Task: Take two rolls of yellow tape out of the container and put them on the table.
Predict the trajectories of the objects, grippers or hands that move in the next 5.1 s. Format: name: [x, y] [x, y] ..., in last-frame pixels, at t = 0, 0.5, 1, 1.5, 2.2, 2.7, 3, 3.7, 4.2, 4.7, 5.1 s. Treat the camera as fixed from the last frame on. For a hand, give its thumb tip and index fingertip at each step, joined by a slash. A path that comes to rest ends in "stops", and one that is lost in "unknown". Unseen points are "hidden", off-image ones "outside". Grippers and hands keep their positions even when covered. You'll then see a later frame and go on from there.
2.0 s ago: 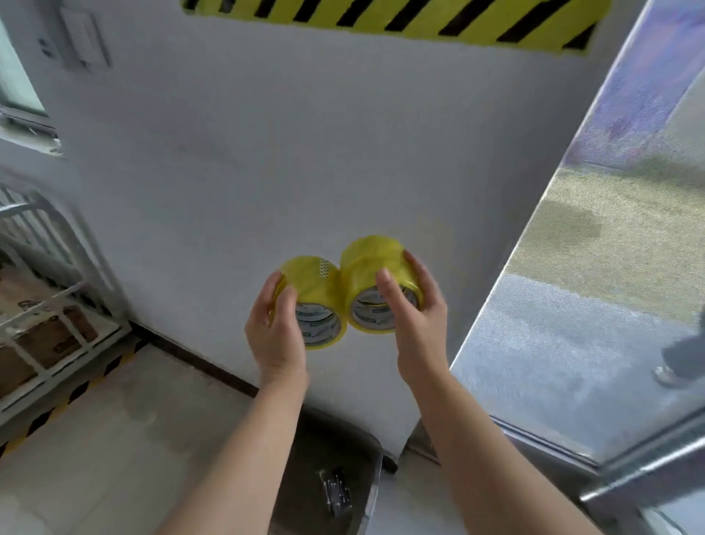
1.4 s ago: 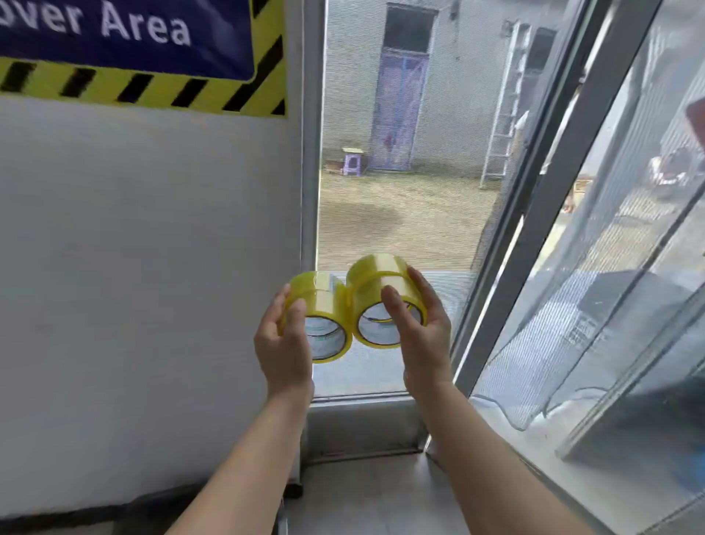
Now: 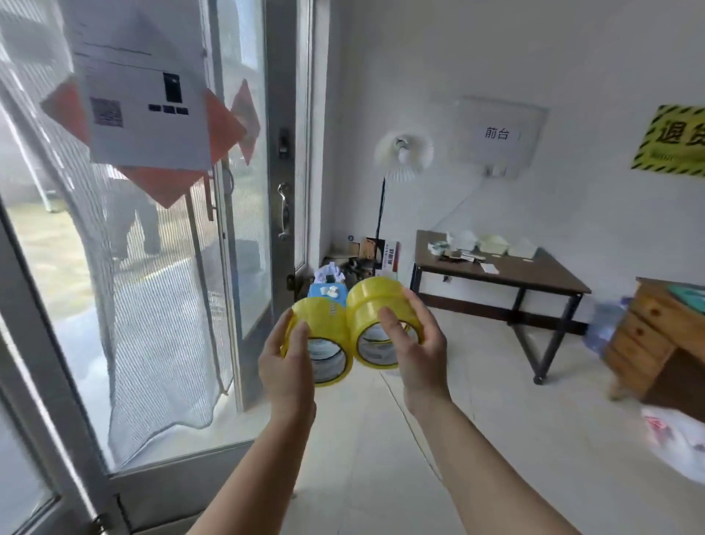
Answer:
yellow tape roll: [321, 341] [432, 309] [450, 263] [467, 247] [510, 233] [514, 224] [519, 225] [538, 232] [532, 240] [524, 249] [520, 256]
yellow tape roll: [381, 323] [479, 301] [489, 259] [499, 246] [536, 232] [538, 221] [541, 223] [556, 231] [545, 238] [534, 246] [526, 255]
left hand: [302, 322]/[291, 307] [410, 296]/[398, 285] [438, 256]/[430, 248] [458, 241]/[452, 235] [501, 229]/[496, 225] [509, 220]/[505, 217] [514, 221]/[509, 218] [531, 228]/[527, 228] [524, 236]/[520, 238] [517, 244]/[515, 249] [511, 250]/[508, 257]
right hand: [379, 307]/[400, 284] [478, 287]/[496, 273] [490, 249]/[504, 239] [501, 235]/[514, 228] [536, 223]/[546, 219] [538, 213]/[546, 211] [541, 214]/[549, 213] [555, 223]/[561, 222] [544, 229]/[547, 230] [531, 237]/[532, 240] [521, 245]/[520, 249]

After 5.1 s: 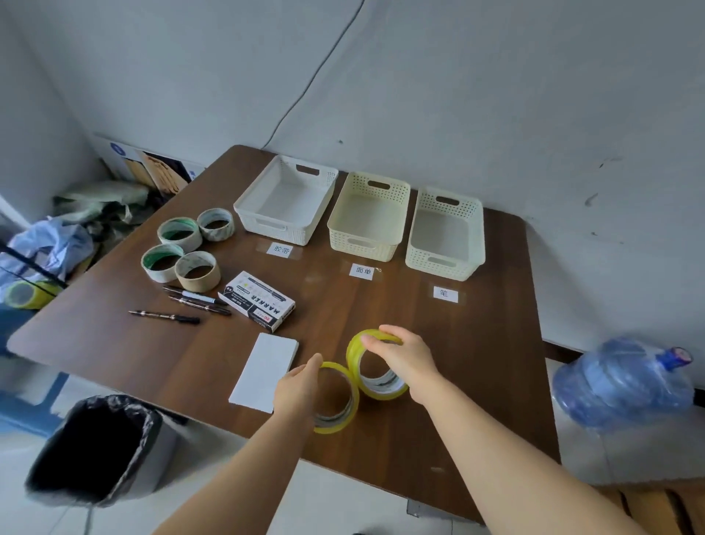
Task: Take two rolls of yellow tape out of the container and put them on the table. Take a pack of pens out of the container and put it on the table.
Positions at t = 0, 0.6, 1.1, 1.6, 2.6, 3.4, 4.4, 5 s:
yellow tape roll: [378, 365] [364, 351] [357, 346] [350, 339] [340, 344] [340, 344] hidden hidden
left hand: [318, 352]/[311, 367] [313, 352]/[305, 386] [311, 359]/[306, 381] [303, 366]/[307, 367] [268, 330]/[280, 331] outside unknown
right hand: [363, 334]/[377, 324] [346, 323]/[360, 319] [348, 314]/[355, 316] [335, 309]/[338, 307] [306, 306]/[304, 306] outside unknown

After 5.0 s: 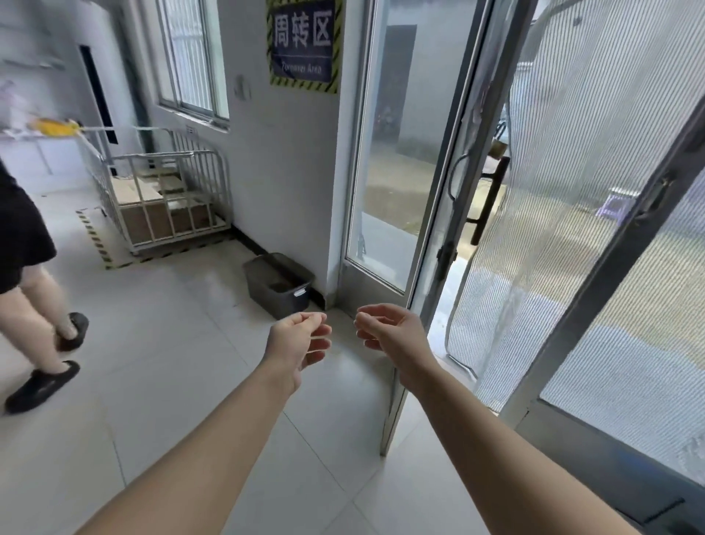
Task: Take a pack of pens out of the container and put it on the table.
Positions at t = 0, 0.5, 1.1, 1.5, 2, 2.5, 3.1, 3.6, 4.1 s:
left hand: [317, 316]/[326, 319] [284, 241]/[290, 242] [272, 200]/[277, 201] [273, 188]/[277, 189] [264, 181]/[268, 180] [270, 186]/[272, 186] [276, 219]/[278, 218] [282, 270]/[284, 268] [290, 302]/[289, 304]
right hand: [358, 315]/[356, 314] [311, 242]/[309, 242] [295, 201]/[294, 199] [294, 187]/[294, 186] [282, 179]/[281, 179] [285, 185]/[284, 183] [290, 220]/[289, 219] [290, 273]/[289, 272] [291, 302]/[291, 305]

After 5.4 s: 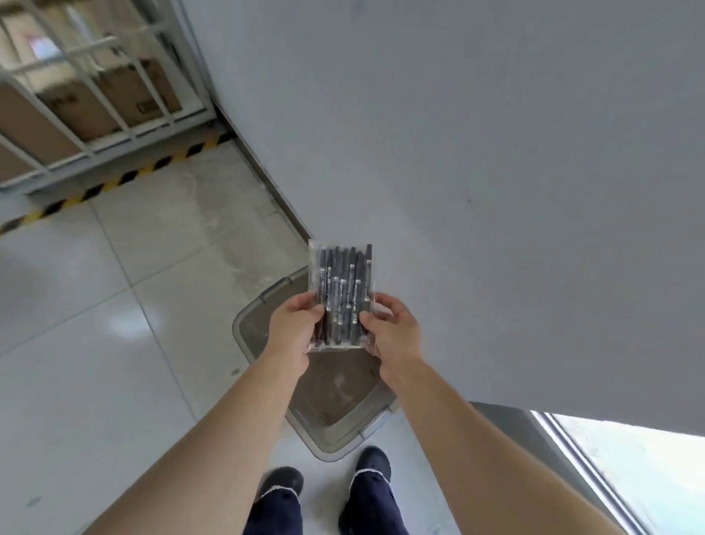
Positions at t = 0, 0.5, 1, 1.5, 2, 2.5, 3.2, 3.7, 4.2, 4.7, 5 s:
clear pack of black pens: [342, 296] [396, 287] [622, 438] hidden hidden hidden hidden hidden hidden hidden hidden
left hand: [320, 310]/[324, 297] [360, 288]/[367, 281] [524, 380]/[561, 382] unknown
right hand: [360, 316]/[367, 297] [413, 323]/[432, 298] [633, 511]/[678, 468] unknown

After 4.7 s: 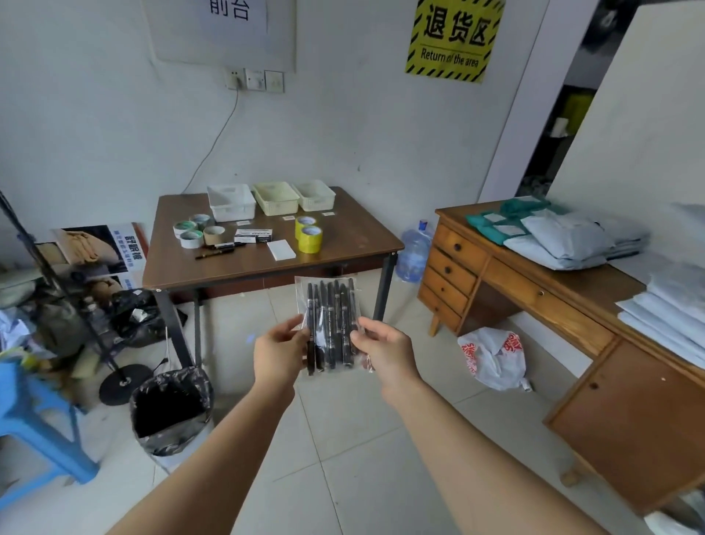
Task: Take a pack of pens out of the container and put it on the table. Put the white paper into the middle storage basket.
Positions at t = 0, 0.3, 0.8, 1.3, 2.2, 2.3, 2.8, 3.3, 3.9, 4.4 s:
clear pack of black pens: [329, 324] [354, 279] [368, 241] [355, 211] [345, 219] [344, 222] [342, 235] stops
left hand: [307, 330]/[304, 318] [339, 282]/[335, 273] [355, 239]/[354, 238] [342, 210]/[344, 209] [339, 218]/[335, 218] [339, 222]/[335, 222] [336, 234]/[331, 234] [334, 232]/[332, 233] [306, 199]/[309, 198] [276, 211]/[278, 210]
right hand: [352, 336]/[357, 318] [375, 283]/[378, 272] [384, 244]/[386, 237] [367, 212]/[368, 208] [357, 215]/[354, 213] [356, 219]/[353, 216] [356, 231]/[351, 230] [351, 229]/[349, 230] [322, 199]/[319, 200] [288, 203]/[284, 207]

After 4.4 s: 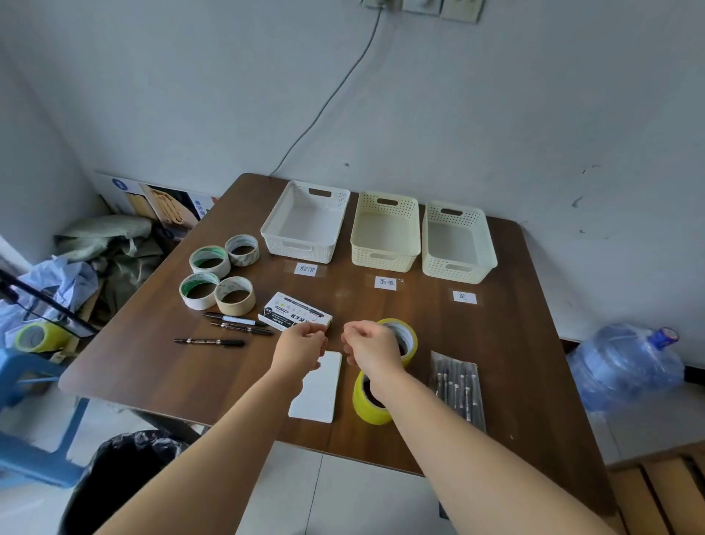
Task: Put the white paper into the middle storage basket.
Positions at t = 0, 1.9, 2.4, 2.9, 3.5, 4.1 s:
white paper: [317, 387] hidden [305, 346] [326, 301] [375, 246] [388, 223]

